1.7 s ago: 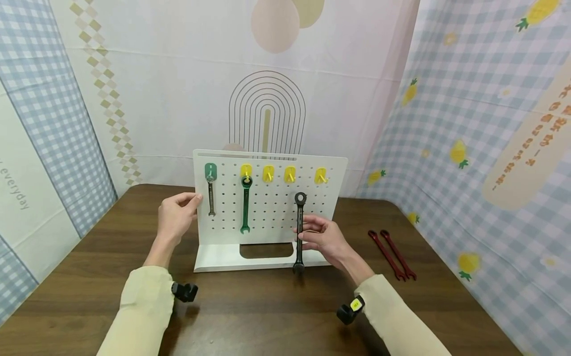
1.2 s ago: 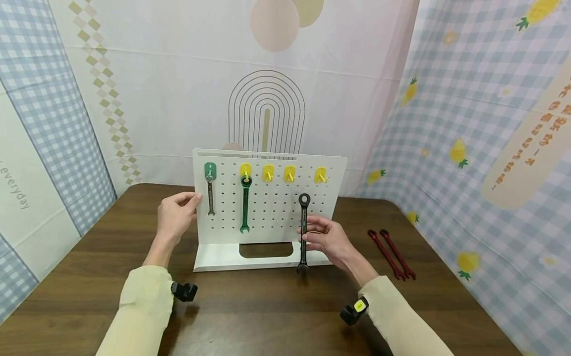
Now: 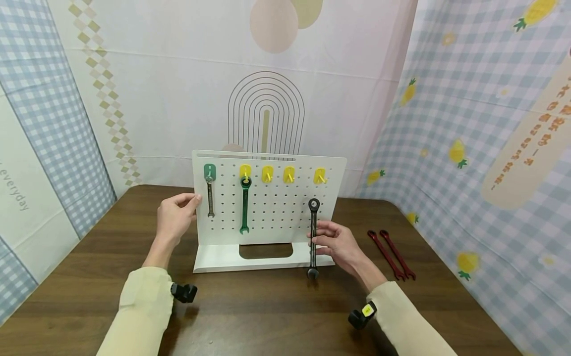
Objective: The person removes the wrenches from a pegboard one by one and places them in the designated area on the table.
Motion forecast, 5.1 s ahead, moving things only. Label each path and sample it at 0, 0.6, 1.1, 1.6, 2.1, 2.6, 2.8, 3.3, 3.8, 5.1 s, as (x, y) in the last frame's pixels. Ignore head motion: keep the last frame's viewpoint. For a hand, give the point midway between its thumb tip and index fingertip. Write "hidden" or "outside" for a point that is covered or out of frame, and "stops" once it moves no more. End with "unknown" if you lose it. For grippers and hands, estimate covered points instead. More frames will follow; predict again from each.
black combination wrench: (313, 238) (319, 241) (324, 242) (329, 242) (333, 243) (337, 244) (338, 244) (342, 247) (344, 249) (351, 252)
right hand: (314, 232) (319, 233) (324, 233) (329, 233) (334, 233) (337, 234) (338, 235) (341, 236) (343, 238) (351, 240)

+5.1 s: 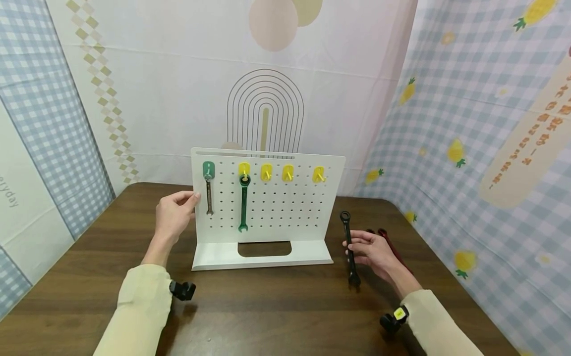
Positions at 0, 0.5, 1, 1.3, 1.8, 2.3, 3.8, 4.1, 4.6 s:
black combination wrench: (350, 250) (352, 251) (355, 253) (357, 254) (358, 255) (360, 257) (369, 257) (372, 256) (374, 257)
right hand: (350, 238) (352, 240) (353, 242) (356, 243) (358, 244) (359, 244) (368, 245) (371, 245) (373, 246)

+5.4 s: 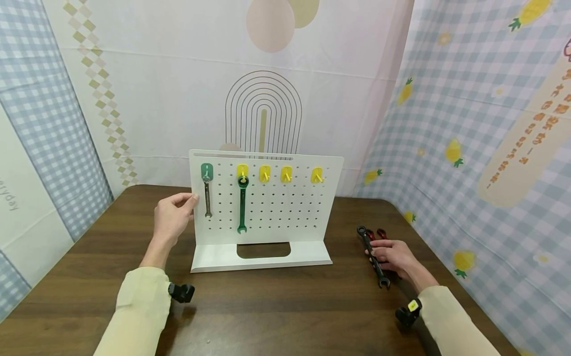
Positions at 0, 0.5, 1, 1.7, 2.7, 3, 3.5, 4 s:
right hand: (373, 248) (372, 248) (373, 248) (374, 249) (381, 247) (386, 238) (371, 230) (357, 225)

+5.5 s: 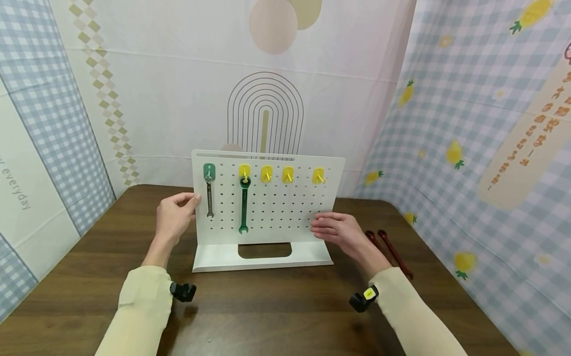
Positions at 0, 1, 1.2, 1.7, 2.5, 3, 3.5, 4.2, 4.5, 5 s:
right hand: (319, 218) (301, 212) (296, 212) (287, 210) (273, 209) (266, 209) (257, 207) (247, 208) (244, 208) (243, 210)

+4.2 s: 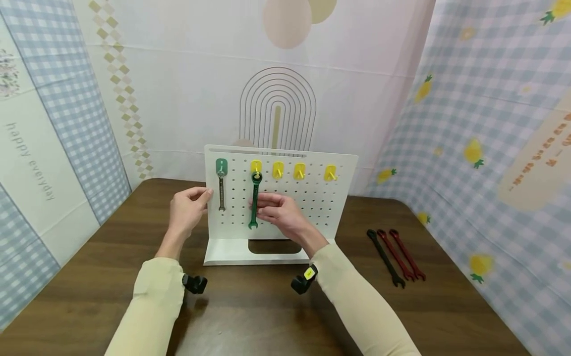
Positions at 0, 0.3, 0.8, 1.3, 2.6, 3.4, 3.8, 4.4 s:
green combination wrench: (255, 201) (254, 201) (255, 206) (256, 207) (256, 210) (260, 211) (268, 215) (276, 220)
right hand: (258, 204) (254, 204) (253, 206) (255, 208) (256, 207) (260, 207) (269, 210) (277, 213)

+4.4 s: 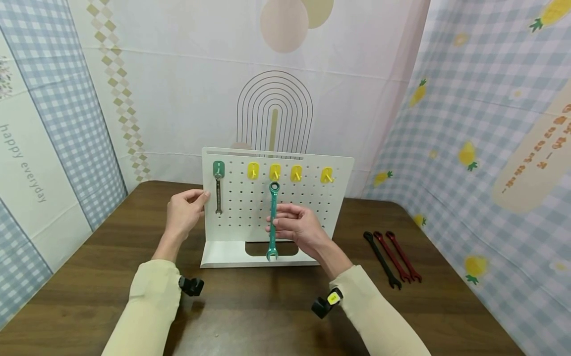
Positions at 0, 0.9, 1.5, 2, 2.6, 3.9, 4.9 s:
green combination wrench: (273, 222) (284, 226) (291, 230) (296, 230) (303, 232) (319, 237) (329, 240)
right hand: (274, 215) (284, 218) (292, 220) (297, 222) (305, 222) (320, 227) (330, 230)

